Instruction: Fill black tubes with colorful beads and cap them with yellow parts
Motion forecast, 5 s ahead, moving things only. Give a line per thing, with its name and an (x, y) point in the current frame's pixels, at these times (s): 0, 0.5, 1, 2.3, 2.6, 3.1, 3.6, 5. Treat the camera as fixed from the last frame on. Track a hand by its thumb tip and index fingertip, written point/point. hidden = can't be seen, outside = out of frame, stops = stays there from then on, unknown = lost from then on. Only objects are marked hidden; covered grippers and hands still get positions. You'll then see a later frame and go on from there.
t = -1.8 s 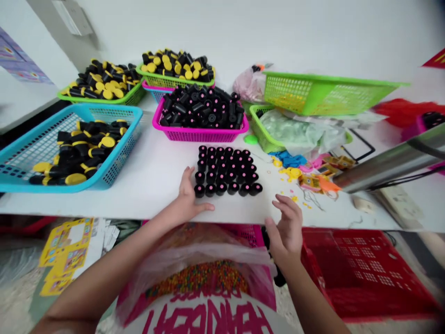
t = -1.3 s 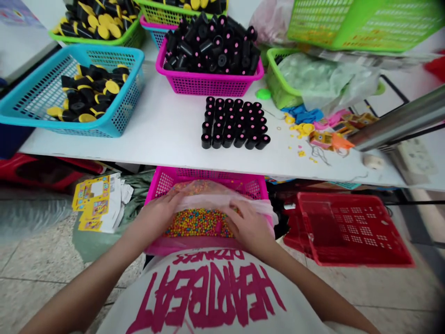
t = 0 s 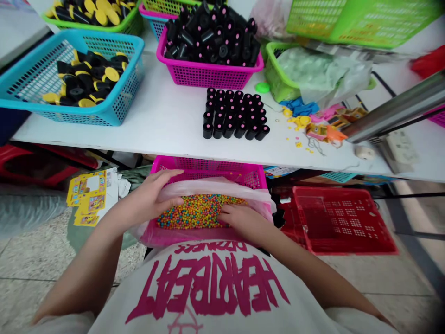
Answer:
black tube with pink center: (207, 131) (207, 131) (203, 219) (198, 215) (199, 213) (185, 190) (171, 126) (177, 116)
black tube with pink center: (208, 118) (208, 118) (208, 118) (208, 118) (208, 118) (208, 118) (208, 118) (200, 214)
left hand: (180, 198)/(181, 174) (211, 136)/(202, 116) (200, 225)/(210, 217) (196, 221)/(201, 216) (194, 220)/(200, 216) (184, 196)/(186, 183) (186, 127)/(176, 101) (201, 221)/(206, 211)
right hand: (228, 222)/(222, 225) (235, 206)/(225, 209) (216, 212)/(204, 211) (202, 222)/(197, 219) (202, 222)/(198, 221) (233, 213)/(224, 215) (211, 218)/(204, 217) (207, 216)/(196, 214)

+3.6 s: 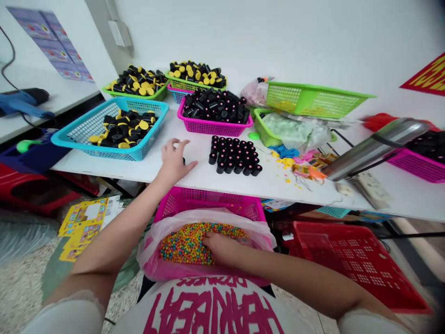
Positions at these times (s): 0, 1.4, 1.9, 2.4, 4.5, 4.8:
black tube with pink center: (182, 161) (189, 153) stops
black tube with pink center: (213, 158) (204, 244) (176, 181) hidden (182, 156) (182, 156)
black tube with pink center: (213, 149) (213, 149) (213, 149) (213, 149) (170, 167) (175, 161)
left hand: (196, 164)/(190, 145) (205, 251)/(210, 241) (181, 187)/(178, 178) (194, 154)/(189, 141) (176, 171)/(167, 153) (186, 155)/(176, 137)
right hand: (213, 250)/(206, 249) (211, 245)/(201, 243) (233, 240)/(221, 241) (213, 245)/(207, 246) (229, 239)/(223, 243) (216, 241)/(207, 238)

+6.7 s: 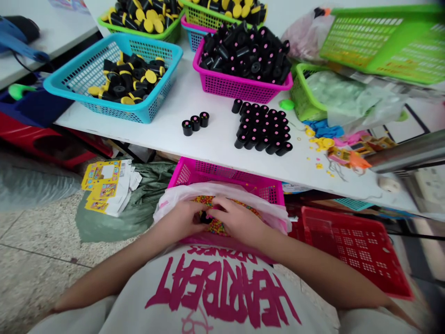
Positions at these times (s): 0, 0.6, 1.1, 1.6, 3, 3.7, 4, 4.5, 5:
black tube with pink center: (205, 216) (177, 149) (186, 136) (197, 119) stops
black tube with pink center: (237, 106) (237, 106) (237, 106) (239, 102) (185, 169) (187, 120) stops
black tube with pink center: (240, 142) (240, 142) (240, 142) (240, 142) (240, 142) (240, 142) (234, 158) (209, 216) (209, 213)
left hand: (206, 225)/(209, 221) (186, 160)/(181, 150) (215, 120)/(213, 102) (240, 105)/(238, 98) (190, 177)/(189, 165) (242, 147)/(237, 121) (234, 164)/(238, 153) (211, 223)/(216, 214) (211, 220)/(215, 213)

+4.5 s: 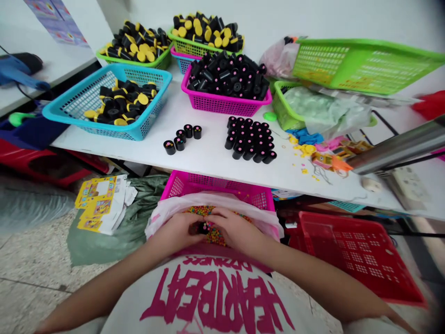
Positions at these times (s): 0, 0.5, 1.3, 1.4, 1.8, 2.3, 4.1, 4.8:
black tube with pink center: (202, 227) (201, 224) (161, 149) (165, 143) (165, 138) stops
black tube with pink center: (229, 143) (229, 143) (229, 143) (229, 143) (229, 143) (228, 141) (163, 147) (169, 144)
left hand: (203, 235)/(209, 225) (203, 231)/(208, 223) (168, 153)/(162, 146) (171, 152)/(163, 140) (227, 149)/(225, 125) (230, 146)/(232, 126) (171, 154)/(154, 133) (229, 141)/(229, 119)
right hand: (220, 226)/(202, 220) (212, 231)/(200, 225) (214, 226)/(206, 224) (208, 229)/(201, 226) (202, 232)/(197, 232) (203, 233)/(192, 228) (209, 233)/(202, 232) (205, 234)/(195, 229)

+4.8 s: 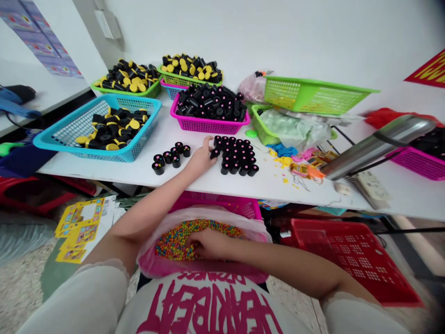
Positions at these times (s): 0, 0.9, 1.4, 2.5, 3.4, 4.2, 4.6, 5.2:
black tube with pink center: (215, 153) (184, 242) (150, 183) (156, 162) stops
black tube with pink center: (218, 144) (218, 144) (218, 144) (219, 144) (182, 242) (157, 197) (157, 167) (161, 166)
left hand: (215, 159)/(214, 140) (185, 250)/(196, 238) (159, 191)/(153, 173) (220, 149)/(220, 141) (185, 250)/(188, 241) (162, 204)/(161, 191) (163, 173)/(147, 155) (218, 142)/(221, 137)
right hand: (197, 252)/(187, 248) (188, 239)/(184, 238) (222, 238)/(214, 242) (190, 246)/(181, 245) (189, 241)/(180, 240) (217, 237)/(209, 242) (193, 242)/(188, 242) (187, 247)/(176, 244)

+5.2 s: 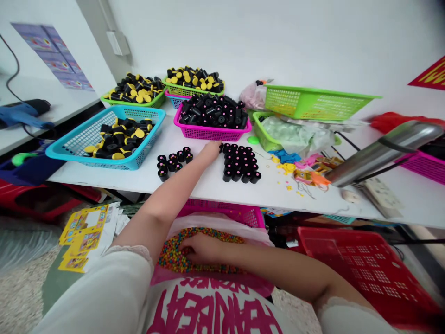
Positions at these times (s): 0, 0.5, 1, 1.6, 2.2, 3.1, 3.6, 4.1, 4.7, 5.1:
black tube with pink center: (222, 148) (194, 219) (189, 249) (157, 192) (165, 179) (174, 163) stops
black tube with pink center: (227, 175) (227, 175) (227, 175) (227, 175) (227, 175) (187, 257) (188, 251) (168, 190) (173, 170) (169, 177)
left hand: (220, 149)/(223, 144) (196, 226)/(202, 215) (190, 256)/(196, 245) (164, 199)/(161, 187) (203, 180)/(197, 160) (185, 263)/(193, 253) (187, 258)/(195, 244) (170, 199)/(164, 182) (187, 174)/(181, 160) (230, 169)/(226, 162)
right hand: (189, 257)/(179, 253) (201, 251)/(193, 247) (194, 250)/(186, 246) unknown

